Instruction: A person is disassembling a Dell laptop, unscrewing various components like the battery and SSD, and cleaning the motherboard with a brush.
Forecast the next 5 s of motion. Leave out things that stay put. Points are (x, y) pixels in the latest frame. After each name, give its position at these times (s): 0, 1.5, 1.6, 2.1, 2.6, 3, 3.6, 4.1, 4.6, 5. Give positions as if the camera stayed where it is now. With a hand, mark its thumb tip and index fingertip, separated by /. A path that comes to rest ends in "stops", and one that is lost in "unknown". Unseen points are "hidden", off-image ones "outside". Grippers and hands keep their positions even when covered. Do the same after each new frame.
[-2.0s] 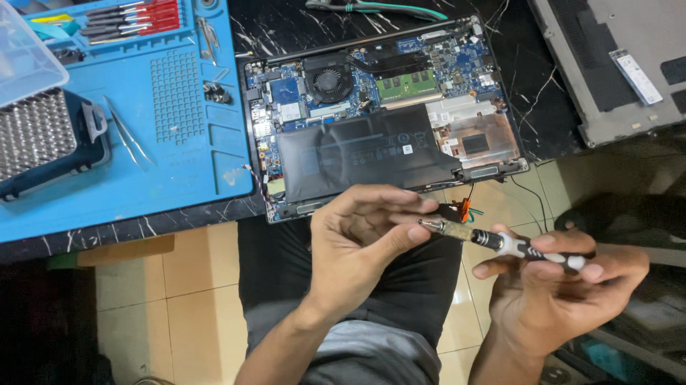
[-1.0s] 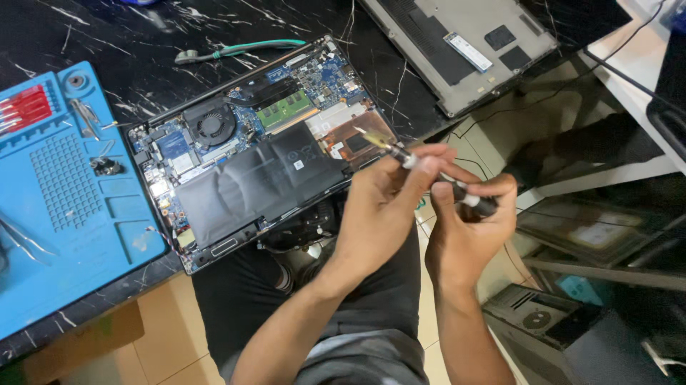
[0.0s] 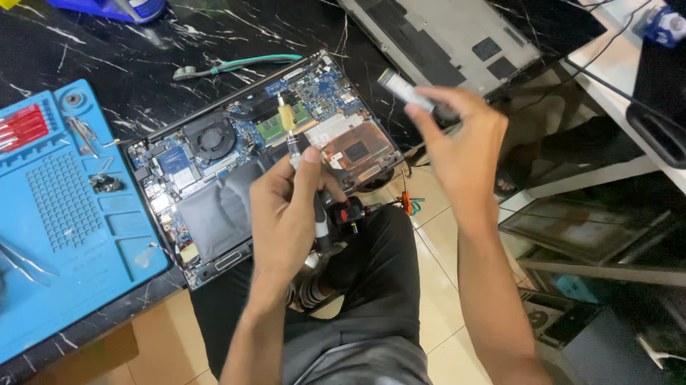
black and white precision screwdriver: (303, 171) (297, 170) (297, 170) (299, 169) (297, 170) (311, 175) (330, 187) (325, 186) (312, 182) (402, 164)
M.2 SSD with white label: (407, 92) (366, 130) (366, 130) (366, 130) (361, 127) stops
left hand: (312, 150)/(341, 197) (313, 163)/(290, 204) (313, 162)/(288, 204) (313, 164)/(289, 203) (311, 166)/(289, 202) (325, 174)/(318, 174) (340, 191)/(343, 174) (336, 191)/(339, 170) (316, 180)/(355, 177) (394, 184)/(365, 149)
right hand: (412, 105)/(416, 88) (368, 141)/(367, 135) (368, 140)/(367, 135) (366, 140)/(365, 135) (362, 136)/(364, 132) (360, 138)/(363, 136) (360, 138)/(361, 134) (357, 141)/(363, 128) (345, 233)/(364, 192) (426, 180)/(440, 165)

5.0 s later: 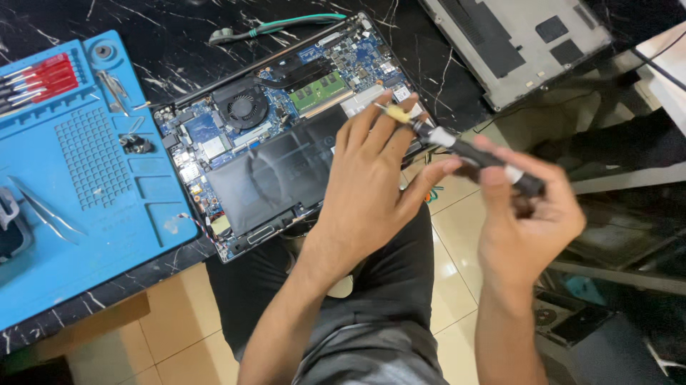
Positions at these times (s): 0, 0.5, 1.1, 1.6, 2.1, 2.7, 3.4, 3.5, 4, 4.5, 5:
black and white precision screwdriver: (461, 148) (541, 88) (532, 91) (521, 91) (493, 90) (481, 86) (484, 86) (484, 86) (479, 83) (510, 90) (486, 171)
left hand: (454, 168)/(421, 129) (424, 160)/(429, 130) (424, 156)/(426, 130) (427, 157)/(428, 128) (421, 154)/(432, 119) (420, 157)/(426, 111) (421, 160)/(424, 112) (421, 161)/(425, 113) (424, 162)/(426, 113) (426, 159)/(424, 109) (381, 177)/(387, 168)
right hand: (490, 167)/(503, 152) (574, 61)/(602, 45) (554, 66)/(576, 45) (534, 66)/(560, 47) (488, 94)/(511, 73) (449, 109)/(471, 72) (439, 104)/(505, 68) (447, 107)/(496, 65) (449, 110)/(491, 66) (475, 94)/(522, 74) (517, 156)/(538, 153)

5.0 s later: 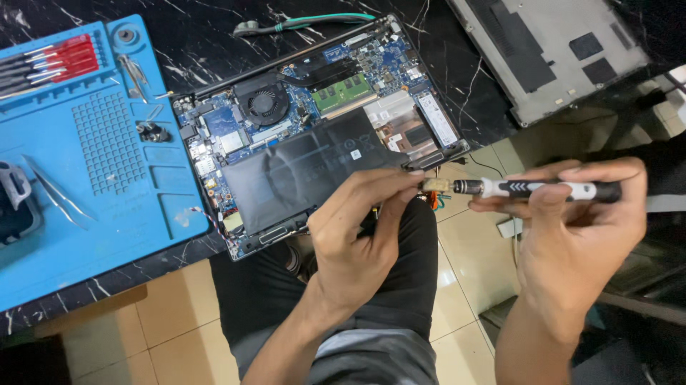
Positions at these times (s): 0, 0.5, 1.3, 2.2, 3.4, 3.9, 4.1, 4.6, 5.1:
black and white precision screwdriver: (517, 189) (477, 188) (501, 205) (477, 191) (417, 202) (397, 206) (380, 211) (369, 210) (374, 200)
left hand: (409, 187)/(416, 179) (399, 176)/(410, 166) (410, 165)/(412, 168) (388, 166)/(397, 164) (306, 211)/(319, 189) (162, 224)/(141, 201) (161, 222)/(143, 193) (169, 223)/(158, 191) (153, 225)/(157, 204)
right hand: (554, 177)/(572, 175) (488, 192)/(525, 189) (517, 212)/(557, 214) (492, 198)/(522, 191) (430, 206)/(456, 192) (405, 211)/(437, 198) (387, 217)/(421, 200) (376, 218)/(411, 200) (381, 210)/(417, 193)

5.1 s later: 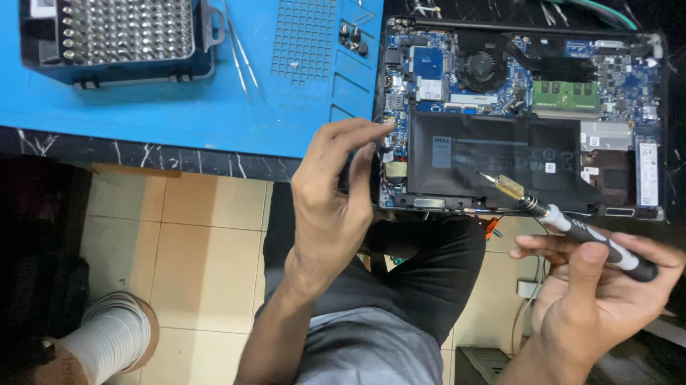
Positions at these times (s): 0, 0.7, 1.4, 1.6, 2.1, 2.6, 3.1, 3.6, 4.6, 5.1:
black and white precision screwdriver: (570, 226) outside (670, 155) (674, 161) outside outside outside outside outside outside
left hand: (366, 145)/(387, 127) (496, 167)/(501, 143) (589, 153)/(560, 153) (582, 147)/(559, 152) (583, 157)/(555, 150) (601, 152)/(590, 133) (610, 157)/(591, 134) (604, 154)/(586, 137) (609, 147)/(585, 140) (586, 157)/(584, 143)
right hand: (592, 243)/(624, 242) outside outside outside outside outside outside outside outside outside

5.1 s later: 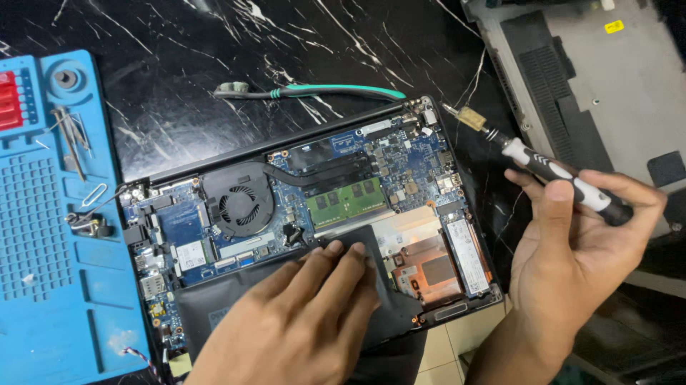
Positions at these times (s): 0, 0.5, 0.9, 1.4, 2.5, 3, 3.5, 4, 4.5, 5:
black and white precision screwdriver: (541, 167) (542, 162) (543, 159) (543, 158) (543, 157) (544, 161) (533, 167) (536, 198) (530, 215) (527, 213)
left hand: (362, 306)/(368, 274) (410, 153)/(425, 97) (410, 119)/(421, 102) (411, 106)/(415, 95) (388, 113)/(429, 120) (399, 116)/(422, 127) (290, 193)/(305, 160) (385, 346)/(373, 284) (297, 341)/(249, 268) (204, 354)/(125, 300)
right hand: (562, 181)/(593, 184) (567, 178)/(589, 179) (566, 172)/(590, 176) (563, 170)/(590, 173) (567, 173)/(588, 174) (572, 176)/(593, 177) (566, 179)/(589, 180) (569, 222)/(591, 211) (566, 246)/(585, 229) (562, 239)/(589, 232)

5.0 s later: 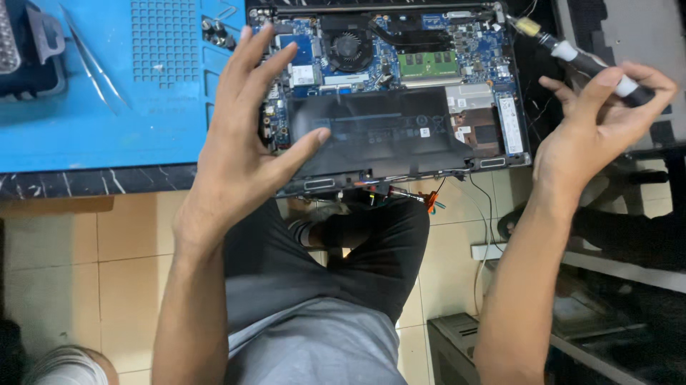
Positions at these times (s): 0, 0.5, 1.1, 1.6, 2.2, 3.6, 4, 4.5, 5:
black and white precision screwdriver: (581, 62) (596, 112) (466, 161) (410, 129) (386, 95) (453, 78) (452, 70) (458, 72) (479, 66)
left hand: (325, 130)/(296, 49) (266, 117)/(256, 55) (252, 141)/(249, 66) (247, 135)/(175, 32) (240, 113)/outside (252, 67)/outside (261, 70)/outside (268, 71)/outside (273, 76)/(238, 2)
right hand: (607, 74)/(624, 75) (644, 155)/(614, 110) (504, 155)/(519, 144) (438, 123)/(460, 116) (414, 84)/(426, 77) (486, 73)/(470, 73) (484, 63)/(466, 65) (495, 64)/(478, 66) (519, 59)/(506, 69)

